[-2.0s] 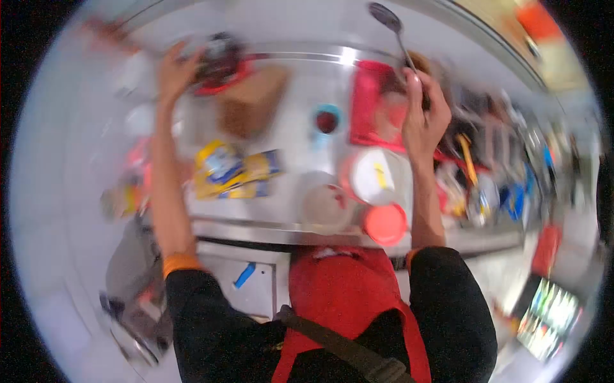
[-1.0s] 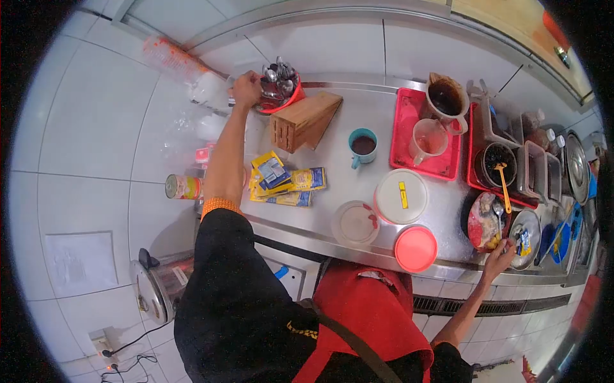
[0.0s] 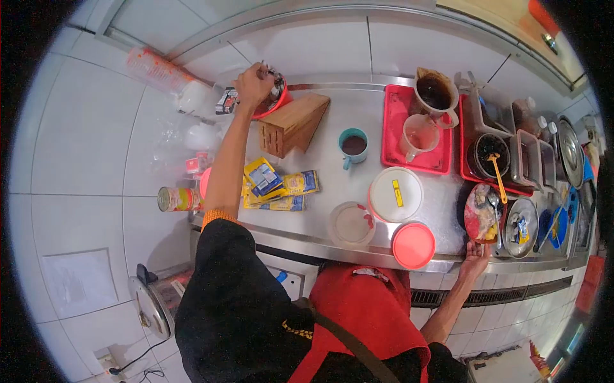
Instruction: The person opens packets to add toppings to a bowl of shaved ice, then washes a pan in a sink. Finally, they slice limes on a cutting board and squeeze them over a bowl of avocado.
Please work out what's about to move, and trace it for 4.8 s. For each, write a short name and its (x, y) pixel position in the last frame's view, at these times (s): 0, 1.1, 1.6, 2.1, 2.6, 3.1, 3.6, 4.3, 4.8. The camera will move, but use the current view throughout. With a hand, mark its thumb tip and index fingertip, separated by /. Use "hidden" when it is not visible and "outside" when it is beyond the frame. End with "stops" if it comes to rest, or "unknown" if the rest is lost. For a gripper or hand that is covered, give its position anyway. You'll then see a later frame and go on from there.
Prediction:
large metal serving spoon: (496, 213) (500, 230) (553, 225) hidden (544, 31) (541, 28) hidden hidden hidden
bowl of shaved ice with toppings: (482, 213) (496, 228) (563, 242) hidden hidden hidden hidden hidden hidden
bunch of small metal spoons: (263, 73) (264, 67) (408, 29) hidden hidden hidden hidden hidden hidden
left hand: (272, 76)/(266, 70) (249, 56)/(248, 51) (365, 1)/outside unknown
right hand: (488, 244)/(486, 238) (490, 250)/(494, 243) (539, 264)/(546, 248) (586, 123)/(581, 113) (545, 43)/(544, 44) (539, 38)/(531, 33) (585, 139)/(581, 121) (527, 250)/(531, 233) (511, 257)/(511, 241)

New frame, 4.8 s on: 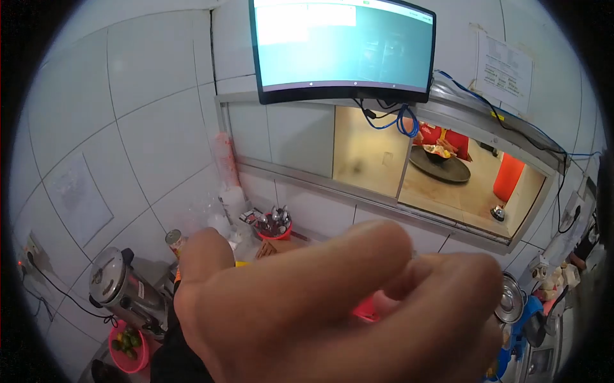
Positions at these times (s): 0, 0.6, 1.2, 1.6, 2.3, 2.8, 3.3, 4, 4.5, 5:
clear round plastic container: (290, 333) (290, 333) (290, 333) (290, 333) (290, 333) (290, 333) (290, 333) (288, 333) (279, 348) outside
round pink lid: (335, 359) (335, 359) (335, 359) (335, 359) (335, 359) (335, 359) (335, 359) (325, 363) (299, 350) (352, 355)
left hand: (410, 320)/(393, 317) (421, 338)/(414, 331) (373, 336)/(370, 321) (352, 367)/(351, 359) (353, 377)/(352, 369) (353, 378)/(353, 370) outside/(332, 377) (297, 348)/(274, 324) (294, 366)/(257, 340) outside
right hand: (429, 339)/(430, 333) (420, 342)/(420, 336) (411, 345)/(412, 340) (406, 341)/(407, 337) (398, 338)/(400, 334) (399, 340)/(401, 335) (377, 347)/(379, 342) (317, 374)/(329, 349) (320, 346)/(318, 338) (364, 350)/(375, 343)

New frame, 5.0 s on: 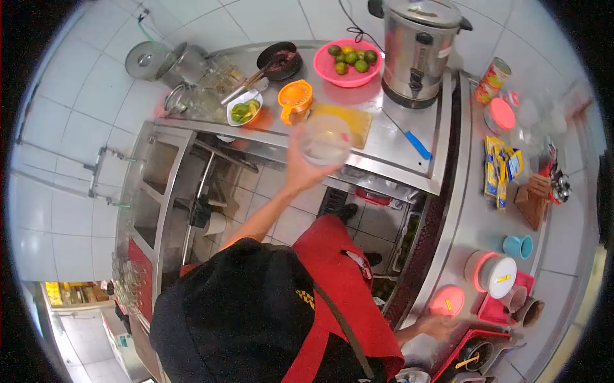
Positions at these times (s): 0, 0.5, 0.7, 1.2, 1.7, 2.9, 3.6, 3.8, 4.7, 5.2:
clear round plastic container: (325, 140) (198, 79) (182, 91) (182, 114) (197, 98) (343, 127) stops
black saucepan with steel handle: (279, 61) (279, 61) (279, 61) (282, 62) (283, 53) (334, 76) (324, 81) (328, 80) (333, 88) (335, 88)
long wooden spoon with dark tip: (261, 73) (261, 73) (261, 73) (261, 73) (284, 58) (328, 100) (321, 94) (322, 99) (354, 110) (351, 110)
left hand: (336, 166)/(300, 125) (212, 84)/(180, 81) (193, 93)/(164, 90) (190, 115)/(164, 110) (204, 103)/(180, 92) (301, 124)/(308, 112) (287, 121)/(289, 112) (289, 121)/(291, 110) (289, 123)/(289, 114) (290, 120)/(292, 108)
right hand: (456, 316)/(458, 323) (270, 101)/(270, 101) (232, 99)/(234, 101) (236, 90)/(248, 89) (244, 85)/(256, 85) (291, 149)/(312, 140) (324, 91)/(323, 93) (322, 96)/(321, 98) (350, 105)/(352, 106) (346, 101)/(346, 105)

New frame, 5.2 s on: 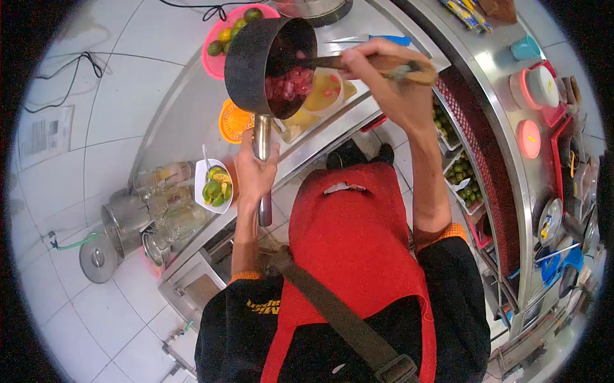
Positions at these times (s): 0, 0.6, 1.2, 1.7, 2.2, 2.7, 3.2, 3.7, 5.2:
black saucepan with steel handle: (271, 68) (275, 67) (285, 63) (232, 102) (203, 302) (212, 308) (216, 287) stops
long wooden spoon with dark tip: (347, 63) (356, 74) (382, 79) (387, 41) (230, 149) (185, 295) (204, 286) (207, 290) hidden
left hand: (276, 145)/(262, 133) (271, 142)/(257, 129) (270, 142)/(255, 126) (277, 187)/(260, 174) (236, 311)/(238, 310) (219, 311)/(224, 309) (226, 290)/(230, 287) (192, 323)/(196, 325) (204, 308)/(204, 307)
right hand: (347, 57)/(348, 61) (354, 63)/(357, 69) (381, 66)/(383, 67) (445, 38)/(428, 35) (234, 134)/(234, 146) (167, 300)/(177, 300) (191, 288)/(196, 287) (201, 298)/(203, 295) (210, 301)/(214, 299)

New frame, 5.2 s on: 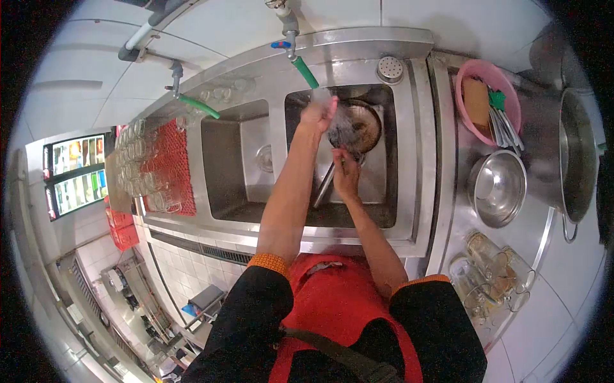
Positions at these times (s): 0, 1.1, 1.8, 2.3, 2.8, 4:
left hand: (323, 92)/(325, 93) (289, 39)/(282, 42) (288, 38)/(280, 42) (280, 38)/(280, 29) (311, 75)/(299, 48) (406, 359)/(412, 360)
right hand: (336, 152)/(335, 149) (352, 138)/(356, 129) (345, 121)/(352, 114) (327, 154)/(328, 148) (340, 324)/(348, 321) (410, 370)/(410, 367)

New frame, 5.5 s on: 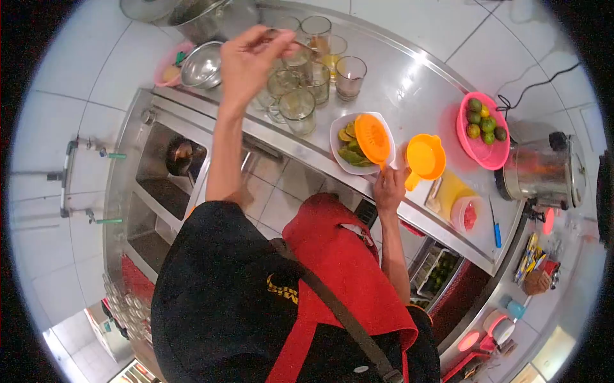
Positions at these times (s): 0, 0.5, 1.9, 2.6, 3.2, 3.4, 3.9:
orange citrus juicer top: (372, 138) (376, 141) (402, 135) (426, 153) stops
small metal spoon: (299, 43) (188, 56) hidden hidden hidden hidden hidden
left hand: (288, 37)/(291, 34) (191, 59)/(190, 60) (313, 167)/(312, 161) (306, 164)/(307, 167) (208, 197)/(210, 199) (215, 191)/(212, 193) (199, 155)/(200, 160)
right hand: (386, 169)/(388, 166) (391, 174)/(392, 170) (396, 172)/(397, 173) (431, 182)/(417, 192) (257, 173)/(261, 172) (217, 171)/(218, 164) (319, 150)/(321, 143)

